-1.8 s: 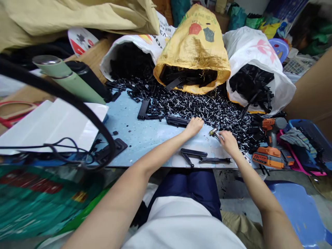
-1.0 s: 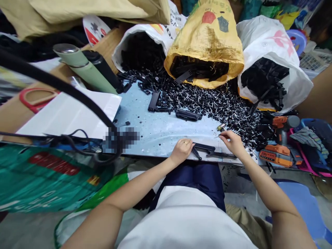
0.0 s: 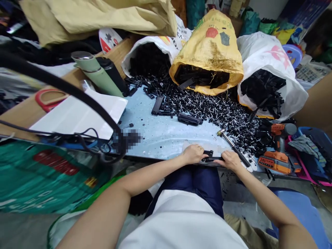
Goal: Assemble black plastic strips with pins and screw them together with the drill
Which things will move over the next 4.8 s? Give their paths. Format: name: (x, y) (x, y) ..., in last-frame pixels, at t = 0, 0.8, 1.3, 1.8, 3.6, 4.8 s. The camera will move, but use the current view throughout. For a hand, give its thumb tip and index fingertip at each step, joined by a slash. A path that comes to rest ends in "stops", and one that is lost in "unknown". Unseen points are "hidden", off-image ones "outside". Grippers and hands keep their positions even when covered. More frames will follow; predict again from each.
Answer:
wide black plastic strip: (203, 153) (188, 136) (188, 127) stops
long narrow black plastic strip: (218, 159) (193, 139) (190, 125) stops
wide black plastic strip: hidden hidden hidden (208, 116) (207, 142) (196, 145)
left hand: (207, 157)/(201, 151) (198, 143)/(198, 130) (150, 92)/(145, 88) (139, 89)/(135, 90) (198, 142)/(200, 136) (184, 140)/(184, 135)
right hand: (214, 162)/(222, 159) (204, 98)/(205, 95) unknown

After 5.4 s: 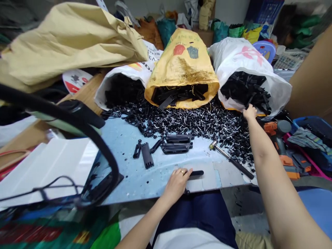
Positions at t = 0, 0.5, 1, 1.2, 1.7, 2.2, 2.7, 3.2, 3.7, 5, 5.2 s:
wide black plastic strip: (193, 174) (194, 175) (188, 170) (184, 171) (182, 174) (181, 172) (182, 172) (180, 167) (182, 175) (193, 173) (192, 173)
long narrow black plastic strip: hidden hidden (211, 151) (208, 178) (205, 180) (202, 179) (204, 171) (204, 174) (204, 177) (216, 177) (216, 177)
short black plastic link: (187, 192) (188, 189) (185, 189) hidden hidden hidden hidden hidden hidden (185, 184) (185, 184)
left hand: (185, 176)/(192, 170) (189, 174)/(195, 168) (187, 173)/(189, 167) (195, 174)/(195, 165) (199, 186)/(194, 170) (197, 187)/(192, 168) (200, 168)/(196, 162) (218, 167)/(214, 153) (200, 182)/(196, 170) (182, 155)/(184, 153) (174, 168)/(177, 166)

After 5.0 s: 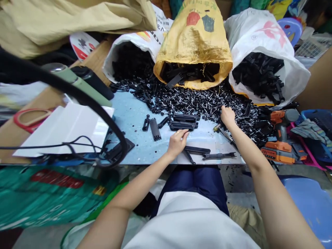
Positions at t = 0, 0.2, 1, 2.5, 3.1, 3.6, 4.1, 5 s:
wide black plastic strip: (197, 149) (197, 149) (198, 150) (197, 152) (192, 152) (188, 152) (201, 198) (183, 132)
long narrow black plastic strip: (219, 156) (219, 156) (219, 156) (214, 154) (211, 155) (205, 155) (214, 199) (185, 130)
left hand: (189, 132)/(191, 131) (180, 143)/(183, 141) (185, 149)/(189, 145) (205, 160)/(205, 149) (195, 146)/(189, 149) (192, 149)/(185, 152) unknown
right hand: (224, 113)/(222, 110) (222, 114)/(221, 111) (209, 149)/(211, 151) (212, 157)/(211, 149) (200, 160)/(208, 152) (201, 162)/(211, 153) (205, 175)/(190, 169) (207, 77)/(212, 73)

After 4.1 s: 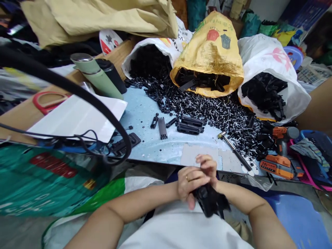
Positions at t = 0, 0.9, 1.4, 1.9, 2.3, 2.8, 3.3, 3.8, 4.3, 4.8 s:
wide black plastic strip: (206, 201) (190, 136) stops
long narrow black plastic strip: (220, 203) (192, 133) stops
wide black plastic strip: hidden (219, 84) (217, 136) (194, 155) (204, 152) (203, 152) (210, 154) (211, 163) (215, 145) (209, 144)
short black plastic link: hidden hidden hidden (183, 149) (192, 150) (197, 154) (198, 155) (201, 165) (200, 156) (197, 154)
right hand: (213, 179)/(197, 171) (217, 88)/(221, 85) (211, 144)/(213, 138) (194, 158)/(191, 150) (199, 147)/(195, 140) (200, 156)/(197, 142) (203, 162)/(206, 144) (212, 164)/(208, 164) (208, 156)/(205, 153) (205, 159)/(203, 149)

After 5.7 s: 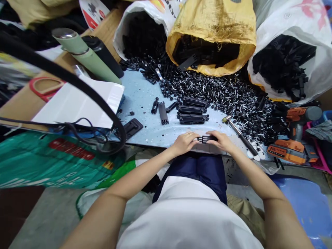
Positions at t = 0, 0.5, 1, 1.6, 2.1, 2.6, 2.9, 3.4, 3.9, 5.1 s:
wide black plastic strip: (211, 138) (208, 139) (209, 137) (202, 128) (199, 139) (200, 136) (197, 138) (196, 138) (198, 138) (208, 139)
short black plastic link: (199, 139) hidden hidden (194, 138) (193, 147) (198, 146) (200, 145) stops
long narrow black plastic strip: hidden hidden hidden hidden hidden (243, 113) (249, 132) (221, 148) (224, 145) (227, 147)
left hand: (199, 142)/(200, 138) (201, 137)/(205, 125) (203, 135)/(207, 125) (190, 134)/(193, 132) (190, 139)/(186, 133) (211, 130)/(215, 120) (217, 146)/(219, 139) (209, 150)/(210, 140) (214, 147)/(212, 138) (189, 134)/(195, 134)
right hand: (206, 144)/(204, 134) (210, 137)/(207, 123) (206, 139)/(207, 124) (252, 100)/(256, 96) unknown

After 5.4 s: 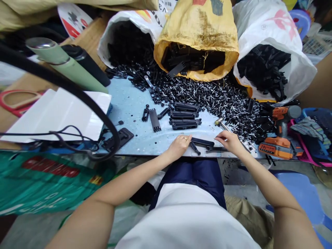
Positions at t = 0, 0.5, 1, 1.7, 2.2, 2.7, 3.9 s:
small brass-headed hammer: (228, 132) (228, 132) (228, 132) (228, 132) (231, 133) (228, 141) (235, 130)
wide black plastic strip: (202, 142) (203, 143) (200, 142) (201, 143) (195, 139) (198, 139) (201, 186)
long narrow black plastic strip: (219, 149) (219, 149) (215, 145) (218, 147) (217, 143) (214, 143) (209, 191)
left hand: (187, 140)/(192, 137) (200, 146)/(202, 139) (209, 153)/(210, 141) (209, 151)/(209, 140) (204, 146)/(204, 136) (200, 145)/(200, 137) (187, 193)/(203, 173)
right hand: (215, 138)/(217, 139) (214, 143)/(213, 143) (213, 144)/(212, 145) (217, 147)/(216, 138) (229, 134)/(231, 135) (228, 146)/(229, 151) (202, 164)/(191, 153)

